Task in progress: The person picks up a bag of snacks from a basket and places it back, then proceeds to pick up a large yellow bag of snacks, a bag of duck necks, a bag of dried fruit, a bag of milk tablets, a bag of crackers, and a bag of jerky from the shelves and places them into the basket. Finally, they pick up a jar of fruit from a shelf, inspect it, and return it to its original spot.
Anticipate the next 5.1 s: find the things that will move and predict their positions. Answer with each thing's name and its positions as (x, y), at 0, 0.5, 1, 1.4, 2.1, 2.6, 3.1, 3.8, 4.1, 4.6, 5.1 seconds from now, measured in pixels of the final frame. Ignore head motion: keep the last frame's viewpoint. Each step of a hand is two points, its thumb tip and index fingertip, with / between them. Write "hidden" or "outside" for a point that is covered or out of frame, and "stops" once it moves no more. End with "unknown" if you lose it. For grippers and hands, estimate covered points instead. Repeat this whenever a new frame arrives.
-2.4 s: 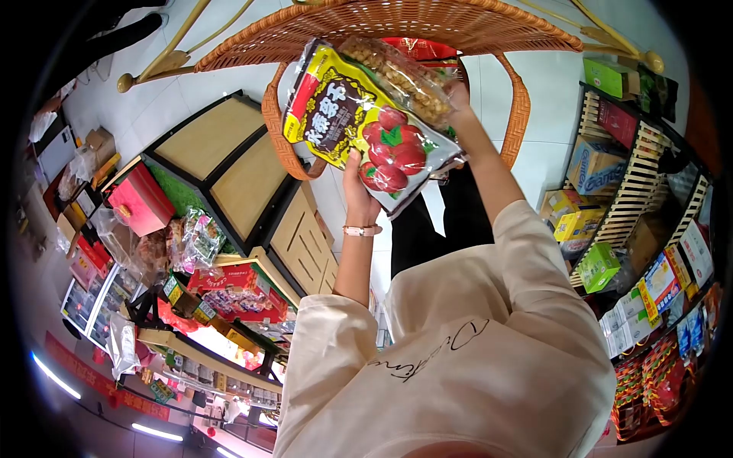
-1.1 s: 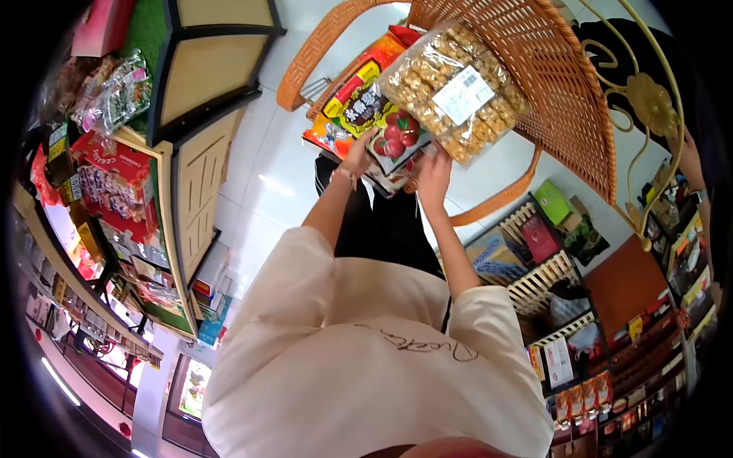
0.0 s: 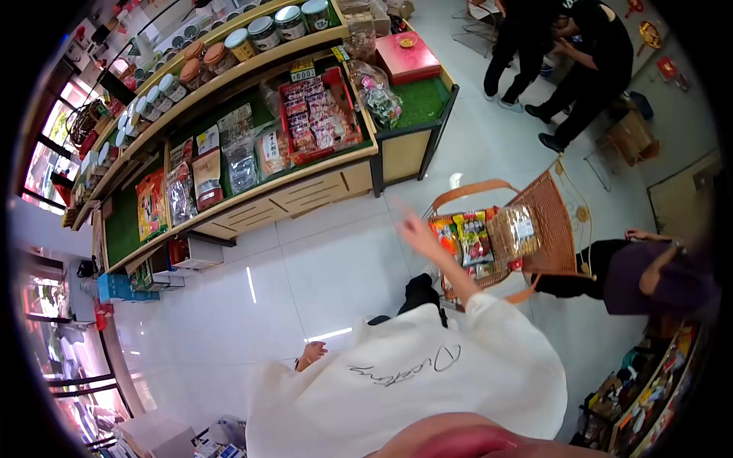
large yellow and orange rice cracker bag: (151, 204) (151, 204) (151, 204) (151, 204) (151, 204) (151, 204) (153, 208) (143, 205) (127, 217) (124, 240) (146, 298)
left hand: (323, 337)/(325, 340) (304, 361)/(305, 356) (254, 354)/(257, 352) (216, 338)/(218, 335) (144, 297)/(147, 295) (136, 255)/(139, 255) (143, 229)/(146, 229) (134, 223)/(138, 223) (115, 229)/(119, 228) (106, 249)/(113, 243) (124, 279)/(134, 277)
right hand: (400, 229)/(398, 202) (169, 287)/(152, 277) (324, 241)/(327, 237) (189, 238)/(189, 238) (179, 244)/(180, 247) (160, 219)/(163, 216) (166, 222)/(171, 218) (157, 226)/(162, 224) (148, 243)/(149, 237) (137, 267)/(141, 268) (149, 343)/(159, 341)

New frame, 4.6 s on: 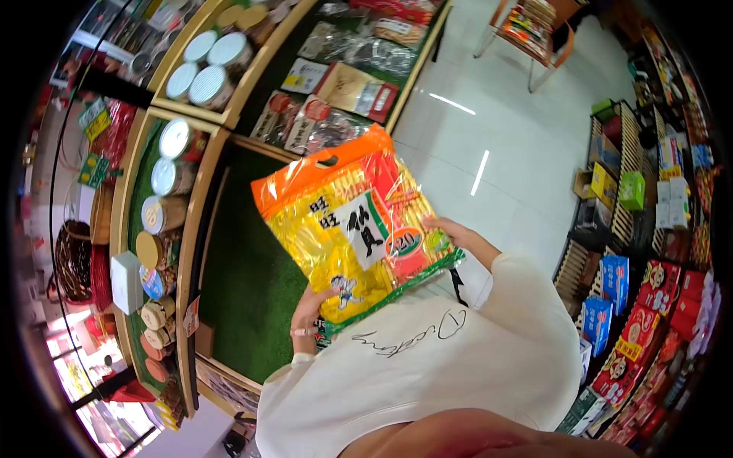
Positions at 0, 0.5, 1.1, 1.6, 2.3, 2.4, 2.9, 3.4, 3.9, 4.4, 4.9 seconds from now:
large yellow and orange rice cracker bag: (357, 227) (542, 156) (574, 91) (575, 34) (566, 6) (563, 2) outside (542, 3) outside outside outside
left hand: (337, 291)/(334, 270) (498, 187)/(494, 171) (544, 91)/(539, 89) (549, 29)/(546, 31) outside/(545, 0) outside outside outside outside outside outside
right hand: (425, 222)/(419, 228) (577, 208)/(568, 202) (603, 139)/(596, 139) (605, 72)/(599, 75) (589, 31)/(584, 35) (586, 28)/(582, 31) (569, 11)/(569, 15) (559, 21)/(561, 25) (564, 14)/(565, 21) outside outside

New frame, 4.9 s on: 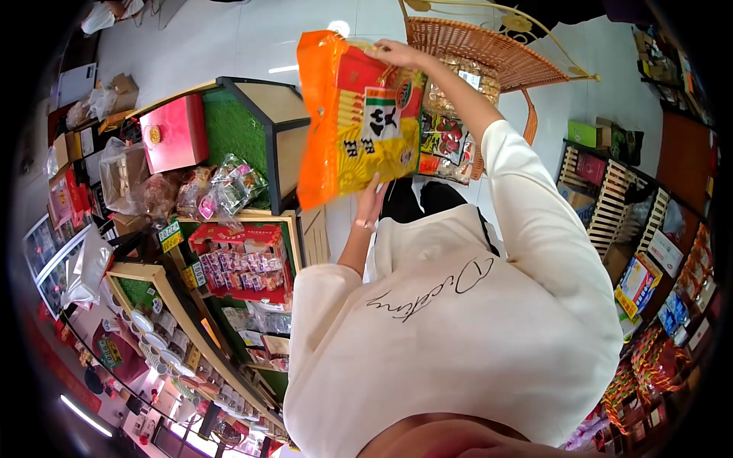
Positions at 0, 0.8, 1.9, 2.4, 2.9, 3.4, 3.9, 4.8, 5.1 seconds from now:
large yellow and orange rice cracker bag: (361, 118) (356, 110) (343, 124) stops
left hand: (378, 176)/(372, 166) (304, 174)/(306, 176) (389, 228)/(390, 222) (424, 295)/(423, 289) (450, 353)/(448, 349) (409, 367)/(406, 364) (372, 390)/(372, 387) (299, 376)/(299, 370) (299, 380)/(300, 378)
right hand: (365, 55)/(375, 44) (386, 100)/(404, 95) (474, 140)/(475, 141) (462, 206)/(465, 205) (366, 339)/(366, 335) (364, 344)/(366, 340) (307, 361)/(307, 358) (300, 369)/(297, 356) (302, 371)/(299, 365)

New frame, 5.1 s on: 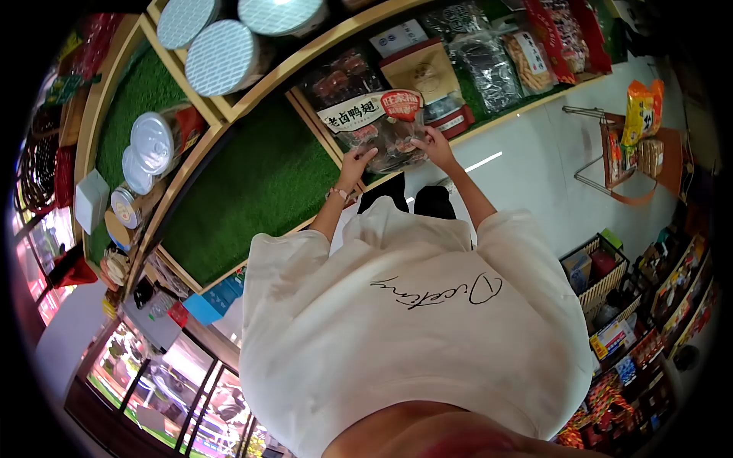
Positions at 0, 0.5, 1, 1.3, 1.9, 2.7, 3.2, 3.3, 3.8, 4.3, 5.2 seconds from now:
clear duck wing bag with cream label: (378, 129) (547, 187) (615, 263) (630, 246) (676, 197) (672, 162) (663, 159) stops
left hand: (376, 152)/(373, 152) (529, 222)/(530, 200) (600, 279)/(604, 268) (621, 261)/(623, 250) (678, 204)/(675, 197) (675, 165)/(672, 166) (666, 161)/(663, 164) (664, 164)/(659, 166) (634, 144)/(629, 143) (599, 167)/(594, 167) (550, 186)/(543, 186)
right hand: (413, 142)/(416, 131) (559, 231)/(558, 222) (602, 290)/(608, 280) (617, 272)/(620, 265) (671, 221)/(669, 217) (676, 187)/(673, 185) (669, 179)/(667, 179) (669, 179)/(667, 180) (668, 183)/(663, 185) (631, 162)/(630, 162) (583, 115)/(578, 114)

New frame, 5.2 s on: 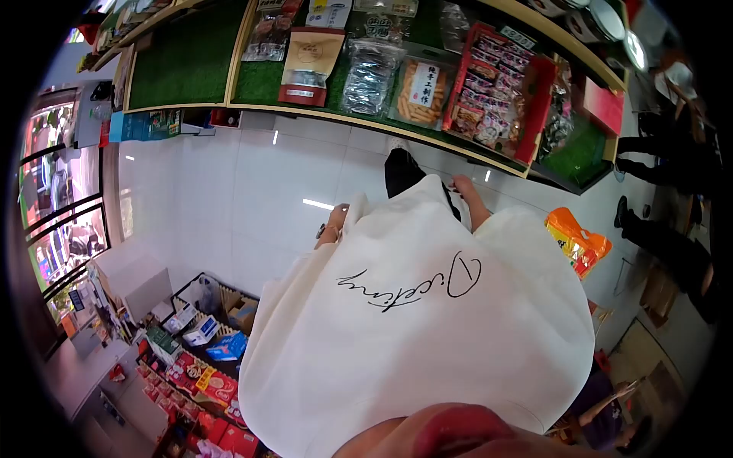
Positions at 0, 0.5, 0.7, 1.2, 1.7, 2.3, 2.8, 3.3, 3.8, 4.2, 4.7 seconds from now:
clear bag of dark snack strips: (370, 78) (370, 78) (369, 75) (365, 71) (371, 67) (435, 201) (434, 340) (490, 364) (561, 360) (571, 360) (575, 352)
left hand: (352, 206)/(350, 205) (345, 107)/(343, 109) (349, 88)/(341, 84) (353, 80)/(350, 82) (356, 67)/(367, 71) (418, 195)/(435, 181) (424, 322)/(433, 312) (487, 330)/(491, 318) (548, 335)/(564, 328) (570, 333)/(573, 326) (570, 316)/(567, 313)
right hand: (452, 179)/(450, 178) (390, 88)/(395, 89) (381, 85)/(396, 85) (370, 77)/(379, 80) (385, 92)/(394, 92) (435, 240)/(447, 240) (417, 338)/(416, 341) (469, 358)/(474, 366) (531, 356)/(545, 328) (536, 347)/(536, 337) (553, 347)/(550, 345)

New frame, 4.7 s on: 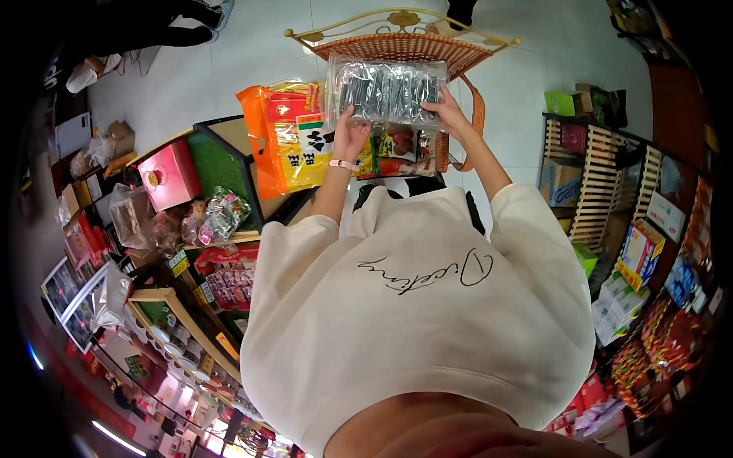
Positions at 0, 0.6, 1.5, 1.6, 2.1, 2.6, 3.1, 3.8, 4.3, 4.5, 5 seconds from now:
clear bag of dark snack strips: (387, 92) (384, 79) (373, 231) (373, 231) hidden hidden hidden hidden hidden hidden hidden
left hand: (351, 109)/(354, 110) (367, 115)/(368, 113) (394, 332)/(396, 328) (413, 328)/(414, 324) (394, 333)/(394, 328) (366, 360)/(367, 356) (349, 372)/(348, 369) (311, 374)/(310, 369) (308, 372)/(307, 367) (305, 371)/(305, 366) (314, 383)/(313, 378)
right hand: (421, 104)/(430, 86) (429, 90)/(434, 66) (320, 292)/(313, 292) (321, 314)/(317, 315) (321, 337)/(319, 337) (296, 346)/(298, 347) (299, 367)/(301, 367) (297, 365)/(295, 356) (290, 371)/(291, 364) (292, 370)/(292, 366) (301, 386)/(295, 379)

